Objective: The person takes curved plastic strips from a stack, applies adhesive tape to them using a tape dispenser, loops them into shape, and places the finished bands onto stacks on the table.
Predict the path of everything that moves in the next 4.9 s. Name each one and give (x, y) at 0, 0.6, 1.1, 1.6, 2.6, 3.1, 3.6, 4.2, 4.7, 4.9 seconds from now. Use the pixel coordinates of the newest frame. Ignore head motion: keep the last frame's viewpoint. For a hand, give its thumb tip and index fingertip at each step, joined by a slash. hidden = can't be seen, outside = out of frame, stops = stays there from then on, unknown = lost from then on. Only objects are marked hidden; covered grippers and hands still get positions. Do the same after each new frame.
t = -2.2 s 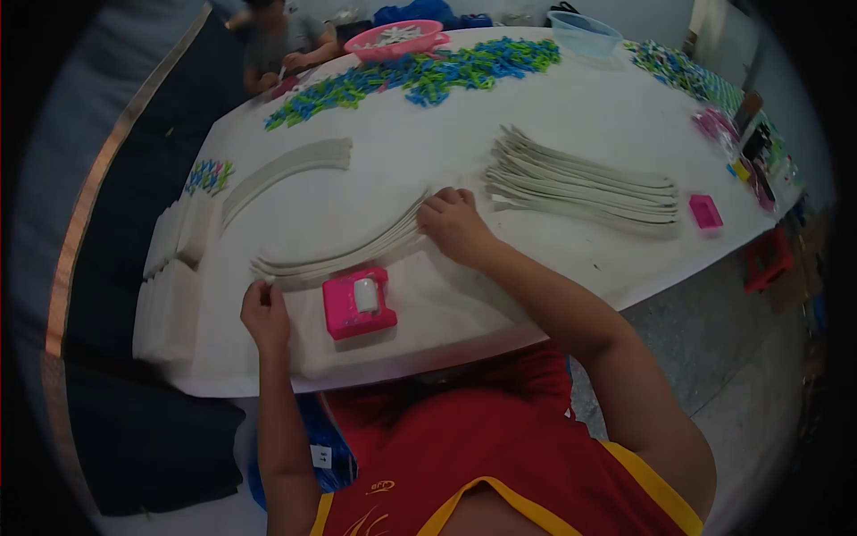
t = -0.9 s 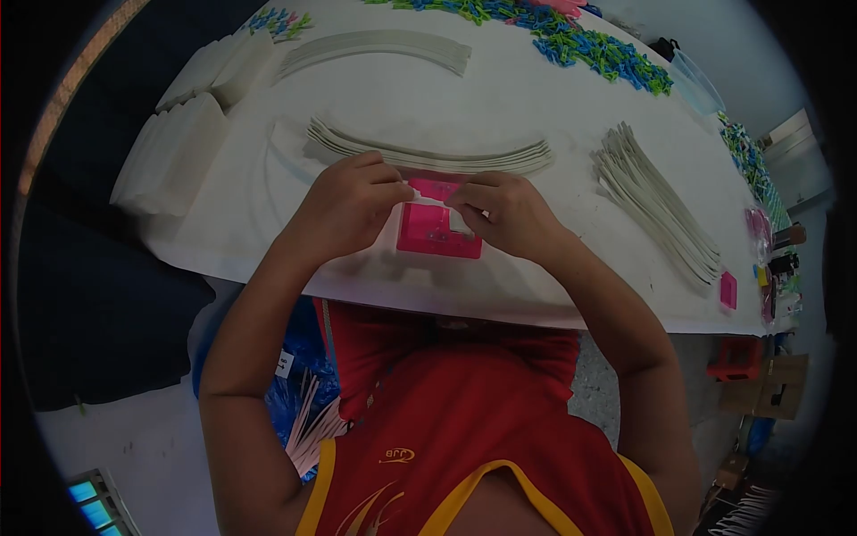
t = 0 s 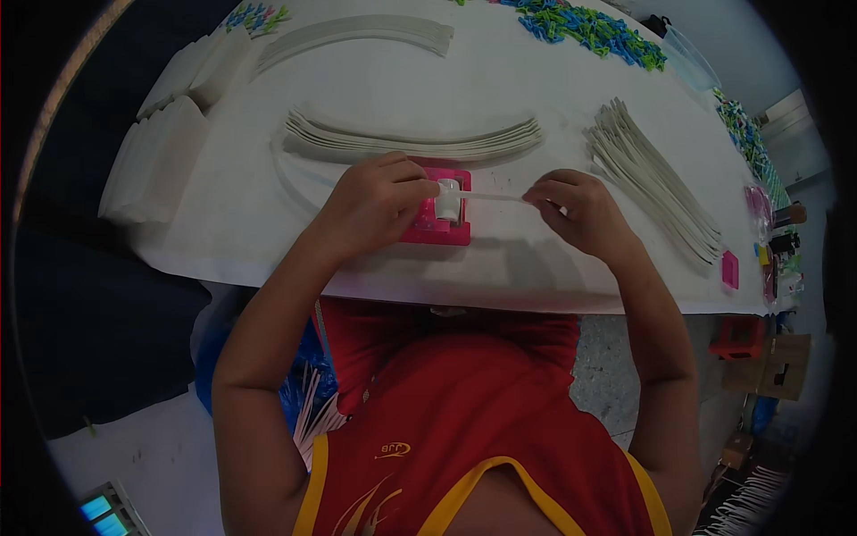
white curved plastic strip: (335, 185) (526, 202) (582, 213) (593, 191) (354, 11) (346, 40) stops
left hand: (414, 198)/(432, 192) (420, 199)/(435, 194) (431, 200)/(444, 195) (445, 162)/(459, 154) (257, 104)/(258, 100) (255, 99)/(259, 98) (242, 90)/(245, 90) (250, 91)/(240, 85) (250, 85)/(240, 78) (249, 85)/(239, 78)
right hand: (544, 202)/(534, 198) (681, 240)/(679, 237) (692, 242)/(690, 238) (703, 239)/(703, 237) (458, 83)/(453, 77) (437, 68)/(437, 67) (451, 62)/(446, 58) (451, 74)/(458, 74) (447, 62)/(451, 61) (447, 61)/(451, 60)

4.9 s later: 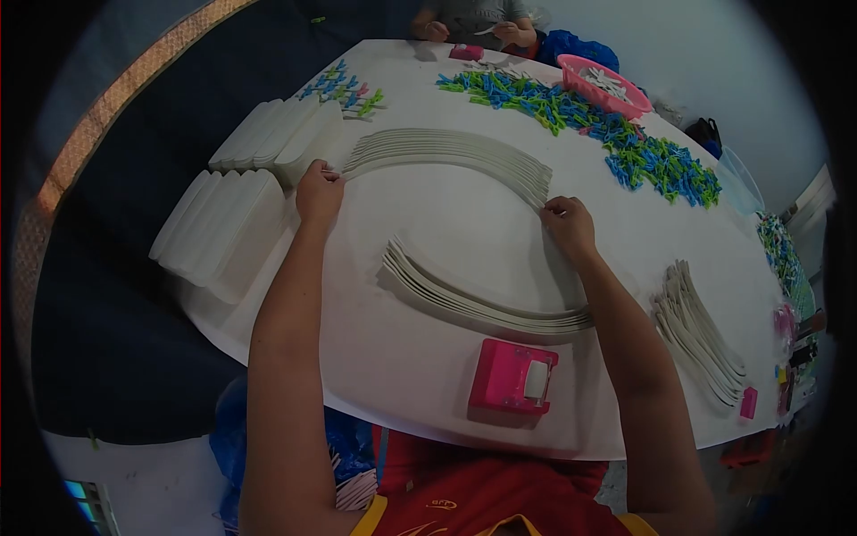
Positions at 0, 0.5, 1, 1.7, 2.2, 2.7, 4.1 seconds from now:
white curved plastic strip: hidden hidden hidden hidden hidden (503, 325) (401, 352)
left hand: (340, 180)/(329, 168) (337, 177)/(327, 166) (336, 178)/(327, 167) (335, 177)/(325, 163) (334, 179)/(323, 165) (342, 211)/(330, 197) (486, 379)/(501, 375)
right hand: (545, 213)/(547, 209) (546, 213)/(548, 211) (548, 211)/(553, 210) (549, 209)/(550, 209) (554, 215)/(558, 211) (594, 342)/(600, 336) (549, 380)/(540, 378)

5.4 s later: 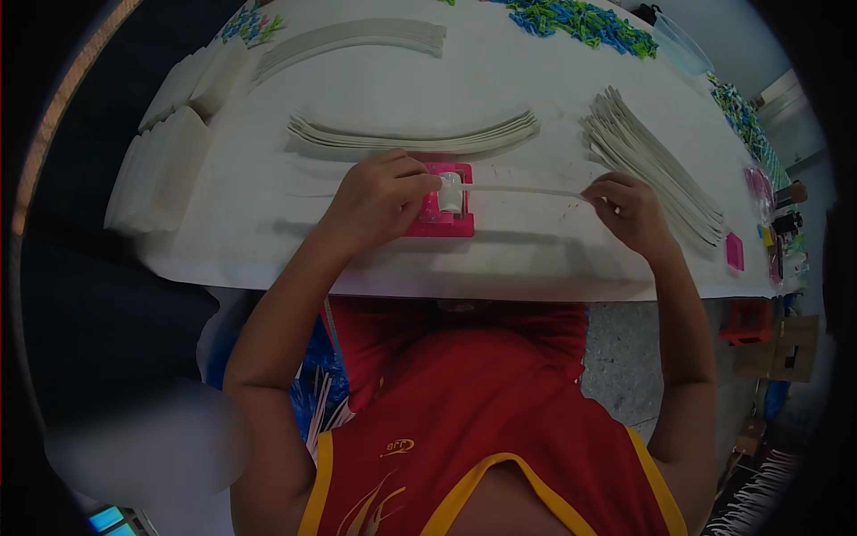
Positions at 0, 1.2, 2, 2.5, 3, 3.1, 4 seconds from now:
white curved plastic strip: (431, 186) (599, 190) outside outside (339, 37) (334, 44) (331, 54)
left hand: (415, 192)/(433, 185) (453, 186)/(465, 183) (388, 128)/(390, 114) (347, 130)/(345, 121) (266, 119)/(269, 120) (260, 116)/(261, 116) (247, 112)/(238, 99)
right hand: (599, 200)/(591, 194) (707, 215)/(704, 210) (586, 154)/(583, 138) (489, 114)/(479, 102) (452, 75)/(446, 71) (442, 72)/(437, 69) (453, 68)/(453, 66)

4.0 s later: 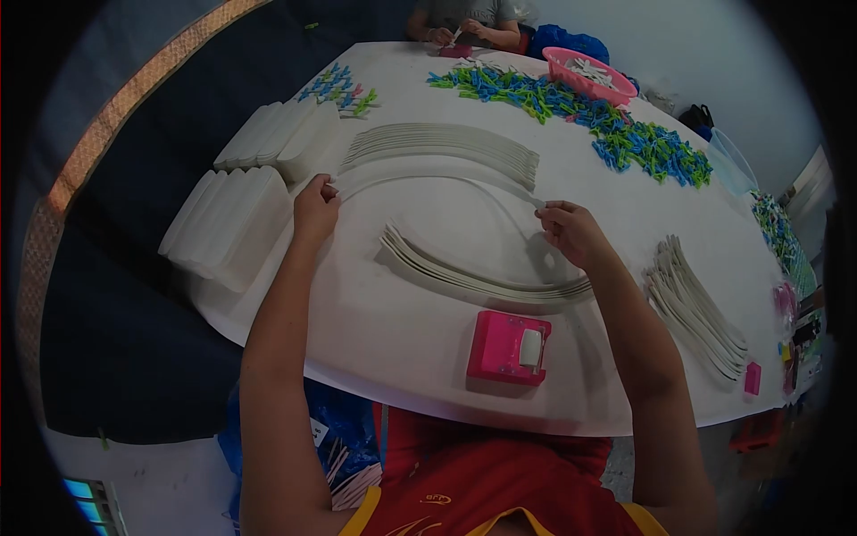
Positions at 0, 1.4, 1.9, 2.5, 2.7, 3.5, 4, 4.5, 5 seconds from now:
white curved plastic strip: hidden hidden hidden hidden hidden hidden (493, 297) (499, 300) (424, 319)
left hand: (337, 198)/(329, 179) (333, 173)/(326, 164) (333, 174)/(327, 164) (331, 173)/(326, 164) (331, 174)/(325, 165) (331, 178)/(321, 164) (332, 201)/(325, 190) (440, 283)/(435, 270) (515, 339)/(521, 322)
right hand: (546, 211)/(546, 208) (534, 201)/(537, 199) (534, 200)/(537, 199) (536, 196)/(540, 195) (536, 195)/(541, 195) (563, 219)/(571, 225) (585, 309)/(588, 304) (591, 299)/(597, 297) (579, 333)/(584, 326)

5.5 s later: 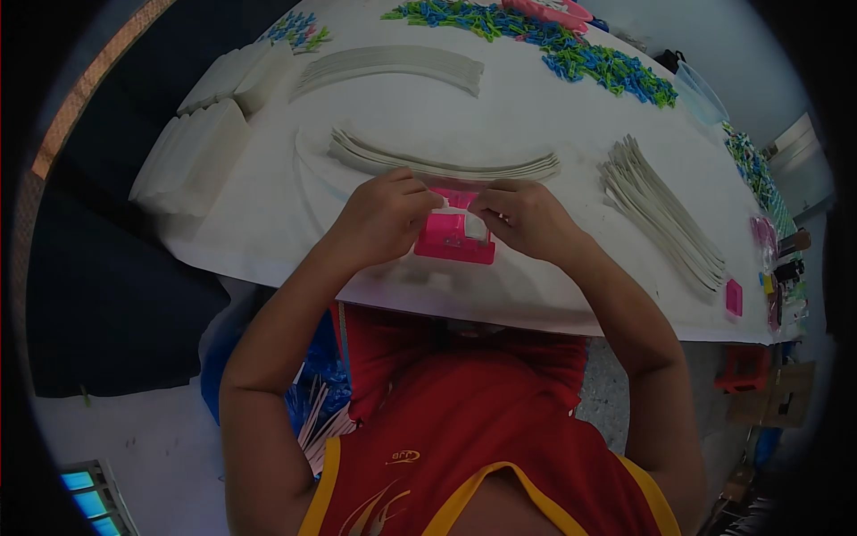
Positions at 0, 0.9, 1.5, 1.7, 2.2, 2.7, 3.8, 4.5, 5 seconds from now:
white curved plastic strip: (340, 196) (356, 198) (491, 219) (533, 225) (590, 233) (625, 231) (432, 12) (383, 78) (380, 78)
left hand: (421, 213)/(435, 204) (438, 216)/(456, 210) (452, 216)/(467, 212) (452, 217)/(467, 213) (456, 218)/(470, 213) (507, 218)/(514, 218) (388, 152)/(392, 138) (292, 122)/(295, 123) (288, 119)/(286, 116)
right hand: (485, 211)/(479, 207) (508, 218)/(497, 213) (643, 252)/(639, 247) (678, 260)/(674, 255) (691, 263)/(688, 258) (723, 252)/(722, 248) (470, 146)/(464, 139) (472, 111)/(469, 108) (483, 101)/(479, 99)

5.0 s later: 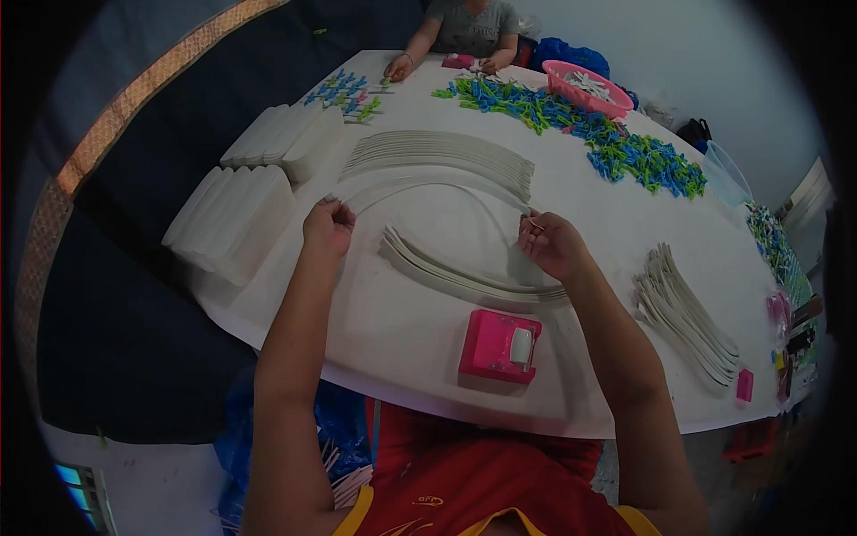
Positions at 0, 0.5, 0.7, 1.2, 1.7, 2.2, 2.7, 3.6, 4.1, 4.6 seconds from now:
left hand: (339, 203)/(337, 199) (337, 197)/(331, 181) (339, 187)/(333, 174) (337, 184)/(328, 173) (335, 180)/(328, 170) (334, 181)/(330, 171) (332, 180)/(327, 171) (331, 183)/(324, 172) (447, 206)/(446, 197) (493, 216)/(491, 195)
right hand: (536, 214)/(532, 211) (535, 228)/(539, 227) (531, 217)/(534, 213) (528, 211)/(530, 207) (528, 212)/(530, 209) (530, 211)/(532, 210) (530, 207)/(532, 208) (565, 236)/(569, 237) (591, 300)/(597, 301) (597, 300)/(604, 301)

